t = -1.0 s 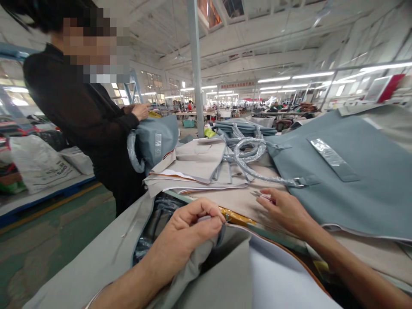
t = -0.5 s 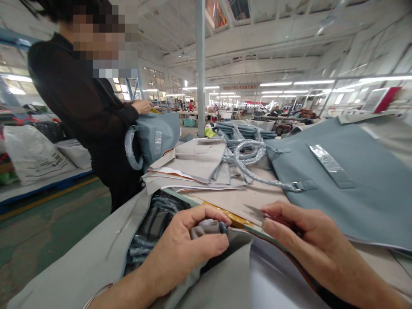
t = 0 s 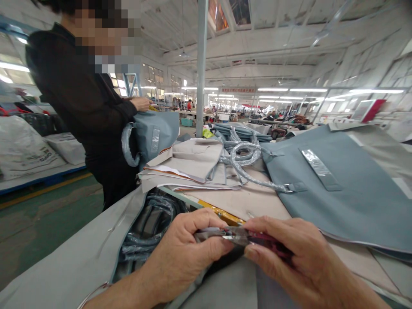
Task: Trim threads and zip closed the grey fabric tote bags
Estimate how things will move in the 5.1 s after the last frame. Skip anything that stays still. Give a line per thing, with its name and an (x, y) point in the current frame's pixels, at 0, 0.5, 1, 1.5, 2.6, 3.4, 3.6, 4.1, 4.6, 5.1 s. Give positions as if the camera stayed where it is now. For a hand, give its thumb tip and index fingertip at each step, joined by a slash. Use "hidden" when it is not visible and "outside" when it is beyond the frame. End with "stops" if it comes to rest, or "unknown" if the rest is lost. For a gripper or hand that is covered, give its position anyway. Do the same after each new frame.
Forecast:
grey-blue fabric tote bag with grey lining: (235, 282) (231, 283) (231, 285) (236, 278) (234, 281) (234, 274) (231, 272) (229, 279) (230, 280) (233, 284)
pink-handled thread snips: (252, 238) (248, 237) (248, 241) (255, 232) (247, 244) (246, 215) (241, 222) (243, 229) (248, 236) (256, 233)
left hand: (236, 239)/(232, 248) (239, 242)/(234, 248) (235, 248)/(231, 253) (236, 246)/(237, 249) (237, 253)/(231, 252) (216, 241)/(215, 241) (218, 232)/(216, 241) (215, 243)/(212, 245) (215, 234)/(218, 245) (205, 207)/(209, 223)
right hand: (249, 248)/(246, 246) (250, 247)/(243, 242) (249, 253)/(246, 248) (256, 240)/(249, 239) (250, 251)/(246, 251) (247, 217)/(244, 226) (243, 227)/(242, 238) (246, 237)/(241, 247) (249, 248)/(246, 251) (260, 241)/(253, 249)

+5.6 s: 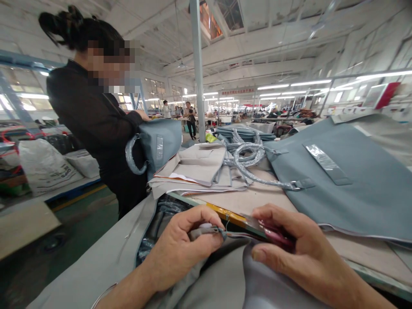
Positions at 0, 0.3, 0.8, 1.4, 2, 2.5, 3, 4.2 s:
grey-blue fabric tote bag with grey lining: (232, 276) (216, 280) outside (189, 280) (157, 299) (156, 273) (155, 273) outside
pink-handled thread snips: (264, 232) (261, 250) (241, 201) (251, 216) (223, 203) (207, 196) hidden (180, 200)
left hand: (221, 238)/(219, 237) (208, 240)/(205, 240) (174, 255)/(174, 251) (172, 245)/(178, 228) (136, 259)/(132, 257) (122, 256)/(125, 255) (136, 249)/(138, 241) outside
right hand: (249, 241)/(249, 234) (242, 266)/(253, 266) (234, 208)/(248, 221) (232, 226)/(230, 220) unknown

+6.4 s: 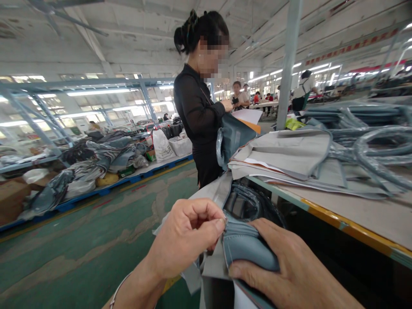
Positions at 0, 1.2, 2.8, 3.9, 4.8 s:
grey-blue fabric tote bag with grey lining: (237, 259) (236, 258) (250, 257) (292, 242) (358, 295)
pink-handled thread snips: (277, 182) (277, 182) (277, 182) (282, 179) (397, 254)
left hand: (226, 223)/(221, 235) (227, 220)/(222, 232) (258, 237)/(264, 230) (276, 210)/(275, 212) (332, 233)/(327, 241)
right hand: (235, 266)/(244, 255) (238, 265)/(241, 252) (273, 250)/(258, 222) (285, 183)/(287, 182) (392, 260)/(368, 261)

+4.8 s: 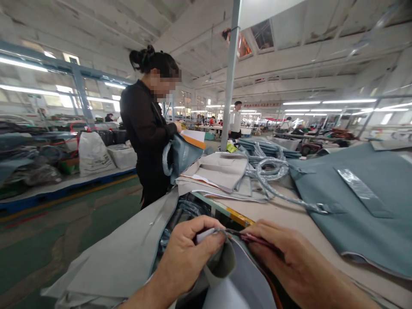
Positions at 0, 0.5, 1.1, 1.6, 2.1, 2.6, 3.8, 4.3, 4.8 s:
grey-blue fabric tote bag with grey lining: (232, 275) (241, 282) (237, 280) (236, 282) (234, 280) (231, 278) (227, 279) (227, 279) (225, 282)
pink-handled thread snips: (252, 239) (253, 240) (250, 241) (249, 243) (246, 241) (244, 239) (240, 239) (239, 241) (236, 243)
left hand: (225, 234)/(225, 241) (231, 241)/(233, 247) (232, 240)/(233, 247) (233, 244)/(234, 251) (232, 242)/(233, 249) (229, 242)/(231, 250) (225, 246)/(226, 252) (228, 245)/(227, 251) (225, 248)/(226, 253)
right hand: (249, 244)/(242, 248) (261, 251)/(247, 233) (249, 249)/(245, 247) (245, 251)/(243, 253) (244, 249)/(249, 256) (240, 246)/(242, 253) (236, 250)/(250, 263) (236, 250)/(249, 263) (235, 254)/(253, 267)

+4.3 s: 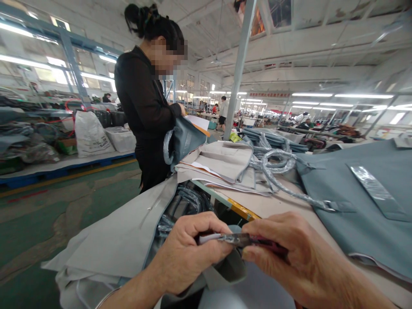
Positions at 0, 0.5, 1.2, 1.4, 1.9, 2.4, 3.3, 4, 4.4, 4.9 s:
pink-handled thread snips: (248, 241) (245, 242) (244, 246) (244, 244) (247, 233) (246, 234) (244, 241) (245, 244) (245, 244) (244, 240)
left hand: (233, 243)/(231, 248) (230, 246)/(230, 251) (231, 252)/(227, 256) (231, 248)/(227, 254) (225, 247)/(225, 247) (227, 240)/(225, 246) (230, 249)/(227, 251) (229, 249)/(225, 253) (229, 245)/(225, 251) (226, 244)/(224, 250)
right hand: (243, 249)/(256, 262) (241, 253)/(260, 267) (240, 254)/(264, 273) (240, 253)/(248, 267) (241, 245)/(243, 253) (242, 247)/(250, 255) (243, 255)/(261, 263) (243, 255)/(264, 266) (241, 254)/(260, 265) (240, 247)/(256, 263)

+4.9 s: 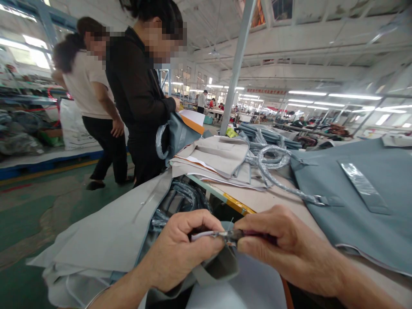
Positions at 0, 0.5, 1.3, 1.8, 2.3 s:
grey-blue fabric tote bag with grey lining: (229, 277) (230, 267) (212, 276) (209, 281) (196, 283)
pink-handled thread snips: (241, 235) (244, 218) (250, 264) (249, 264) (236, 272)
left hand: (223, 240)/(220, 245) (210, 234)/(220, 237) (201, 246)/(200, 243) (201, 257)/(202, 253) (193, 275)/(197, 259)
right hand: (237, 243)/(253, 257) (240, 231)/(229, 228) (228, 266)/(229, 283) (220, 272)/(225, 268) (219, 274)/(213, 286)

